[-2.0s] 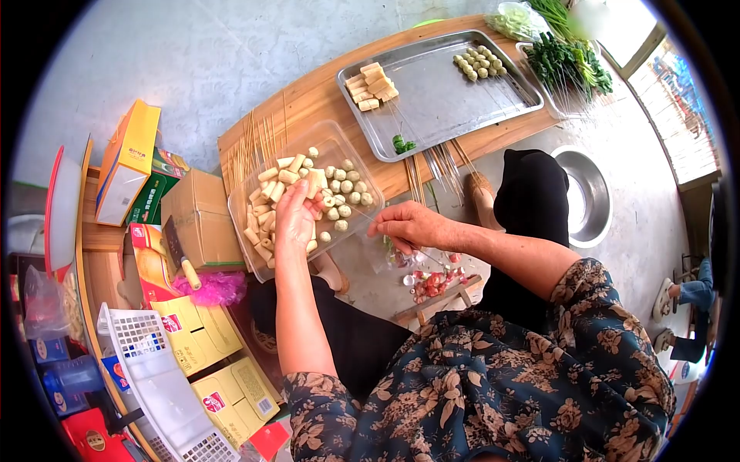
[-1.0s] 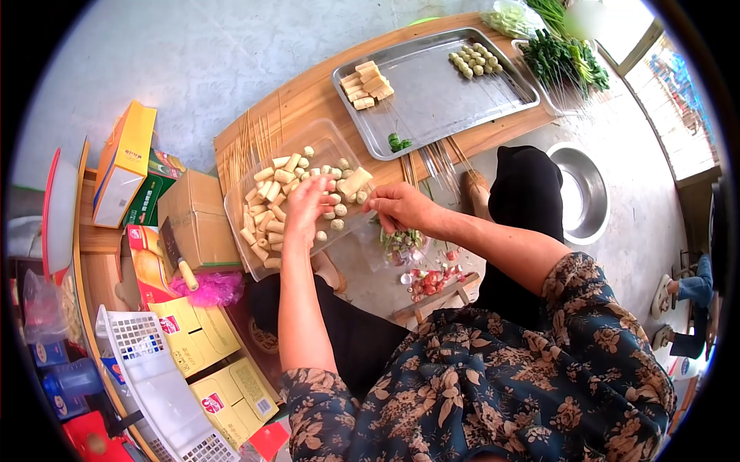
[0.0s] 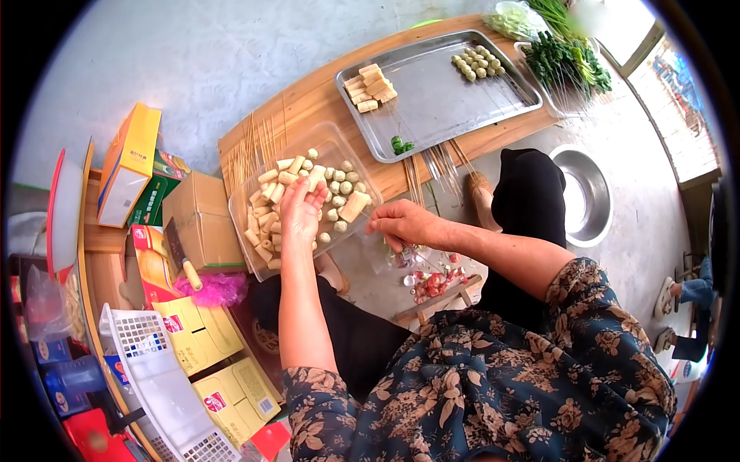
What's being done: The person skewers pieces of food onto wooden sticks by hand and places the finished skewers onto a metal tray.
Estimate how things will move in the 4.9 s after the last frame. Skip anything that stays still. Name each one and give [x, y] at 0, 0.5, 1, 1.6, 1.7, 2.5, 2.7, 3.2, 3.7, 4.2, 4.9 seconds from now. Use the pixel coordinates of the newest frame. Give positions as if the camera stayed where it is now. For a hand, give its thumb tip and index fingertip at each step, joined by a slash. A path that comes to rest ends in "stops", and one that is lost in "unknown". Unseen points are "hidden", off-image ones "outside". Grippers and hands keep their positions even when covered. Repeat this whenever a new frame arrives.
thin wooden skewer: [363, 216] [362, 216] [364, 214] [370, 202] [370, 201] [368, 210] [364, 214] [362, 216] [362, 218] [364, 217] [371, 209]
wide pale yellow food roll: [354, 206] [354, 206] [354, 204] [358, 189] [360, 185] [357, 199] [353, 205] [353, 208] [353, 210] [353, 206] [358, 196]
pale yellow food roll: [316, 178] [316, 177] [326, 179] [349, 178] [351, 176] [344, 192] [341, 199] [338, 203] [338, 204] [340, 201] [346, 188]
pale yellow food roll: hidden hidden hidden hidden hidden [316, 187] [309, 185] [310, 186] [311, 185] [324, 187] [337, 180]
left hand: [306, 181]/[305, 178] [307, 181]/[307, 178] [320, 182]/[318, 178] [312, 181]/[315, 180] [303, 184]/[303, 183] [308, 181]/[316, 184] [300, 180]/[309, 180] [301, 180]/[312, 180] [301, 180]/[311, 179] [316, 180]/[323, 181] [328, 208]/[323, 209]
right hand: [375, 225]/[374, 236] [376, 225]/[373, 236] [374, 223]/[372, 233] [374, 208]/[371, 220] [376, 206]/[371, 217] [377, 218]/[375, 229] [376, 223]/[374, 233] [376, 226]/[374, 236] [375, 227]/[375, 237] [373, 225]/[371, 233] [377, 214]/[375, 225]

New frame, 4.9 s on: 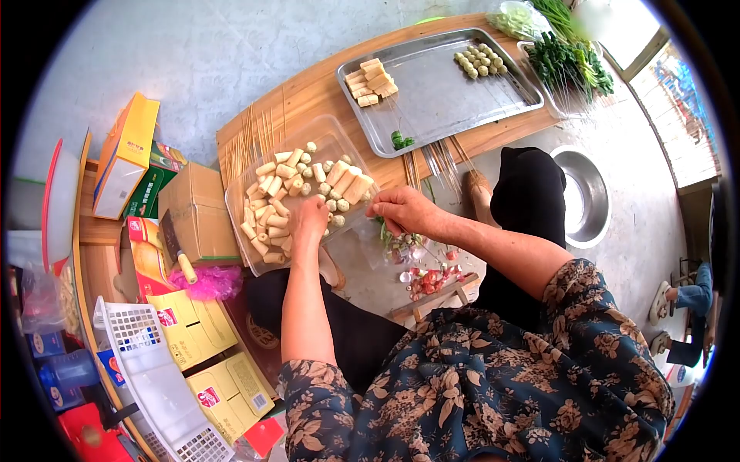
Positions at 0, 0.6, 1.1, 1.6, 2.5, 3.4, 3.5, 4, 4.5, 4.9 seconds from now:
thin wooden skewer: [370, 203] [365, 210] [364, 213] [364, 212] [364, 208] [415, 85] [420, 81] [413, 82] [414, 99] [414, 99]
wide pale yellow food roll: [357, 189] [353, 199] [352, 203] [352, 201] [348, 195] [402, 72] [407, 68] [402, 70] [402, 79] [402, 79]
pale yellow food roll: [346, 181] [340, 193] [340, 196] [339, 194] [337, 187] [395, 65] [399, 62] [397, 65] [398, 73] [398, 73]
pale yellow food roll: [336, 173] [330, 185] [329, 189] [329, 186] [325, 182] [389, 60] [395, 56] [393, 61] [394, 67] [394, 67]
pale yellow food roll: hidden [315, 182] [309, 178] [316, 177] [319, 173] [384, 55] [389, 51] [390, 57] stops
left hand: [326, 202]/[321, 203] [310, 183]/[308, 179] [302, 178]/[306, 173] [307, 177]/[310, 171] [313, 176]/[312, 170] [302, 167]/[303, 160] [302, 166]/[304, 159] [318, 159]/[320, 154] [319, 161]/[321, 156] [325, 164]/[328, 159]
right hand: [376, 209]/[374, 220] [377, 218]/[375, 228] [375, 221]/[374, 232] [372, 219]/[369, 229] [373, 216]/[372, 224] [428, 101]/[423, 100] [430, 95]/[427, 94] [420, 88]/[416, 88] [432, 100]/[428, 96] [463, 162]/[462, 167]

